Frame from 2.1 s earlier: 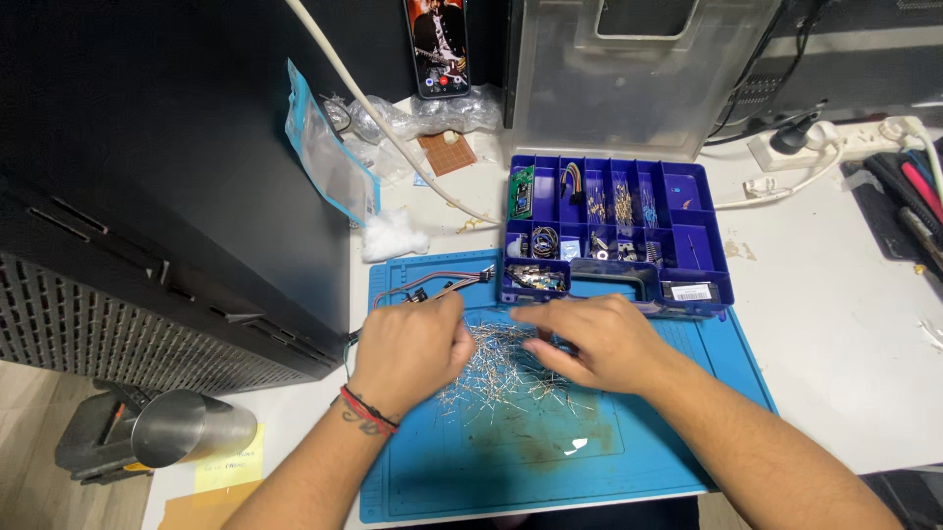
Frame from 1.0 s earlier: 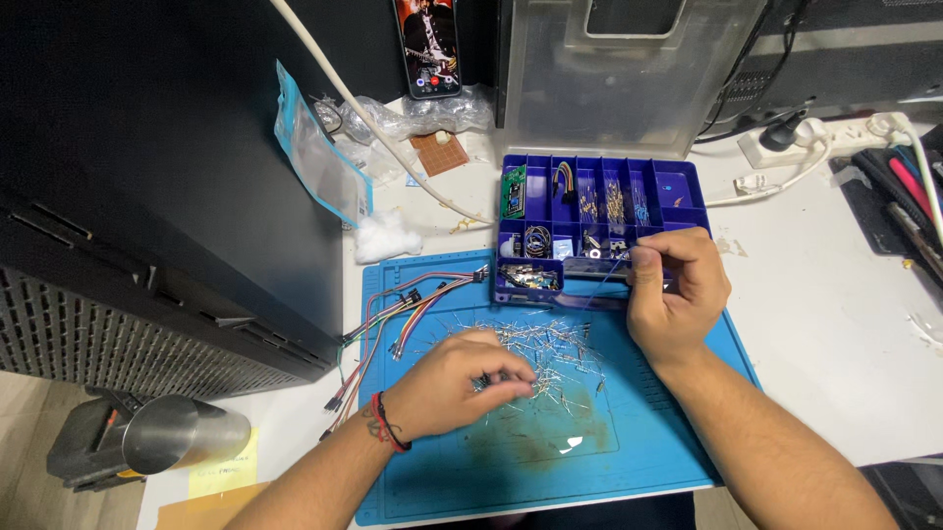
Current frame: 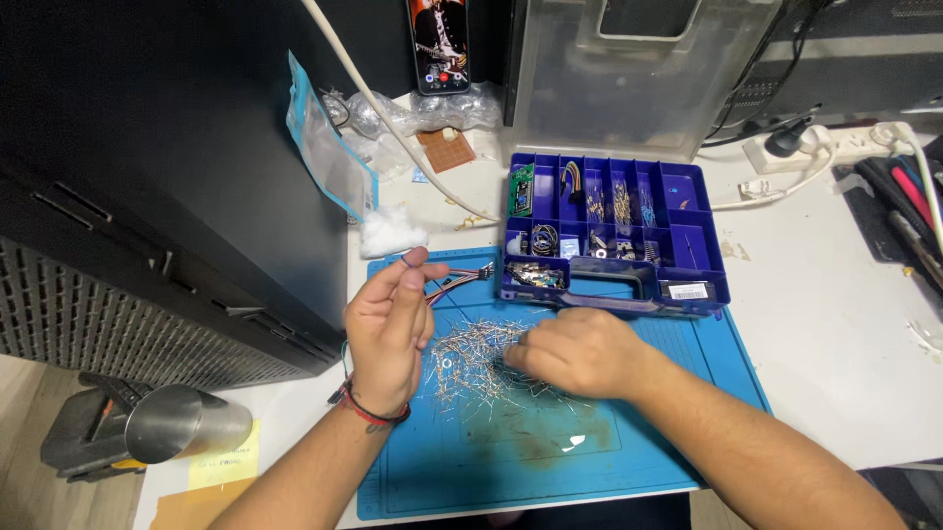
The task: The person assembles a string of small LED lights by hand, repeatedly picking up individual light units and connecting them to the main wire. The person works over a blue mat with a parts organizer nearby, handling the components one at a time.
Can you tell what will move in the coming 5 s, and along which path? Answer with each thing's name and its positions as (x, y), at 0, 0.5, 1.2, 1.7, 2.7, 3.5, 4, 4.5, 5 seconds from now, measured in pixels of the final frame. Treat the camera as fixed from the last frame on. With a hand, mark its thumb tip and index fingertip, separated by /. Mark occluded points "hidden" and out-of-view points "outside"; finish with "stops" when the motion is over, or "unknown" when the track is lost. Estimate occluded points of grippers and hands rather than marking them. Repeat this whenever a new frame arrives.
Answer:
thin blue wire: (414, 253) (493, 298) (505, 336) (515, 317) (518, 328) (515, 333) (512, 332) (514, 331) (520, 327)
left hand: (416, 277)/(424, 252) (482, 309)/(508, 298) (509, 349)/(524, 334) (500, 331)/(527, 310) (506, 338)/(514, 324) (507, 330)/(510, 326) (507, 331)/(513, 325) stops
right hand: (512, 356)/(520, 356) (555, 378)/(550, 371) (515, 342)/(517, 335) (525, 324)/(522, 320) (522, 335)/(527, 331) (523, 335)/(517, 327) (529, 330)/(519, 333) (522, 329)/(513, 330) (526, 316)/(518, 316)

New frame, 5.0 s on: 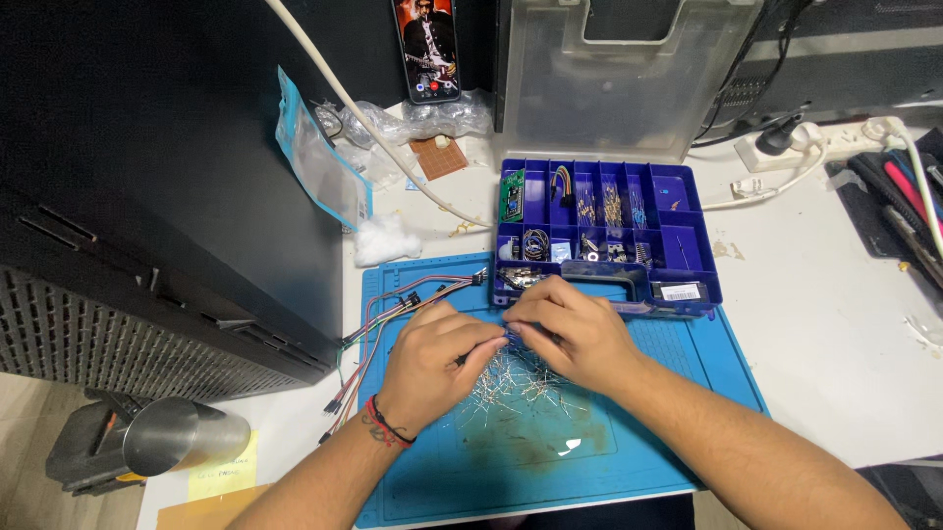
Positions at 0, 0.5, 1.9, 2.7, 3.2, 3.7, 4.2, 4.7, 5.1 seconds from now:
thin blue wire: (510, 331) (509, 332) (508, 323) (511, 328) (512, 327) (502, 320) (532, 248) (527, 244) hidden
left hand: (498, 336)/(508, 332) (493, 332)/(500, 330) (492, 329)/(502, 323) (499, 334)/(509, 324) (505, 340)/(508, 318) (501, 333)/(499, 308) (491, 324)/(491, 300) (495, 330)/(494, 315) (497, 332)/(496, 318)
right hand: (516, 321)/(508, 320) (516, 329)/(511, 325) (517, 321)/(509, 321) (519, 325)/(516, 325) (522, 322)/(516, 318) (515, 328)/(507, 309) (550, 259)/(545, 257) (540, 259)/(535, 250) (537, 268)/(535, 258)

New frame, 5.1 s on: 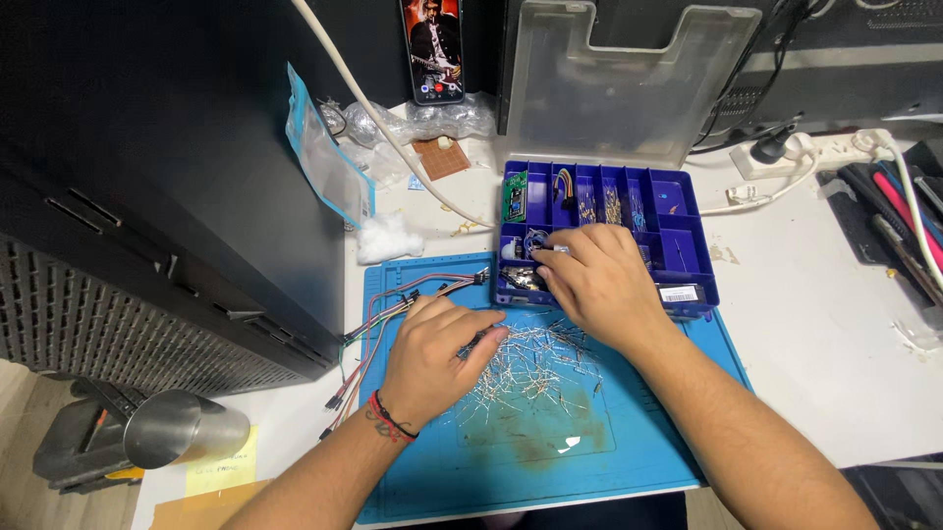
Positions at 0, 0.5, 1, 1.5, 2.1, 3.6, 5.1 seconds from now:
small blue resistor: hidden hidden hidden hidden hidden (507, 327) (639, 210)
left hand: (503, 329)/(502, 315) (504, 330)/(505, 318) (474, 321)/(494, 303) (481, 356)/(490, 337) (488, 340)/(486, 342) (501, 330)/(503, 327) (485, 346)/(494, 332)
right hand: (542, 267)/(540, 257) (529, 280)/(533, 250) (528, 282)/(531, 234) (536, 302)/(530, 277) (525, 290)/(527, 243) (511, 326)/(516, 322) (622, 216)/(632, 197)

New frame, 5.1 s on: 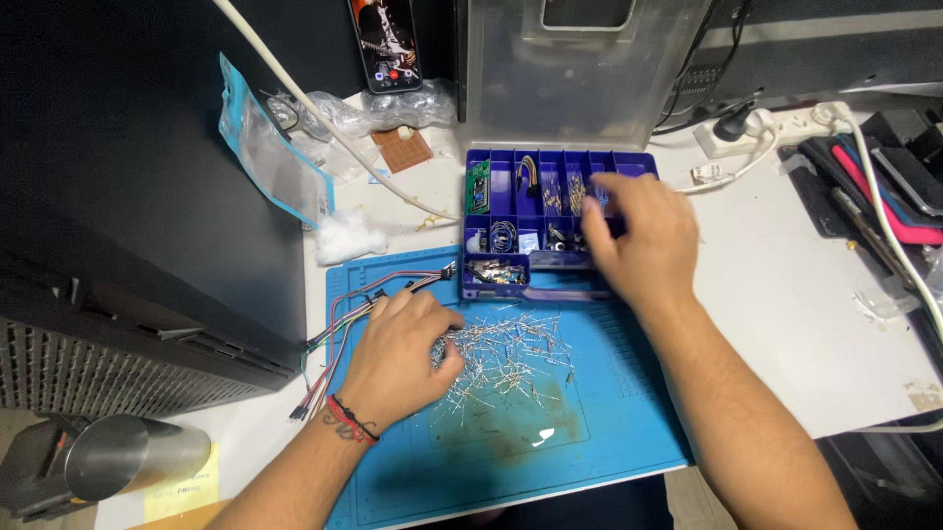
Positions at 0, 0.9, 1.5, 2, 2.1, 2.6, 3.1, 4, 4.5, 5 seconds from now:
left hand: (451, 345)/(460, 331) (458, 349)/(452, 349) (453, 342)/(444, 350) (457, 332)/(455, 336) (461, 332)/(460, 336) (467, 333)/(462, 337) (459, 324)/(458, 329) (465, 331)/(469, 325) stops
right hand: (584, 204)/(593, 184) (486, 346)/(488, 342) (484, 344)/(490, 343) (476, 351)/(474, 334) (478, 345)/(476, 333) (481, 335)/(478, 330) (482, 333)/(478, 316) (482, 327)/(481, 326) (484, 322)/(479, 319) (490, 321)/(484, 328)

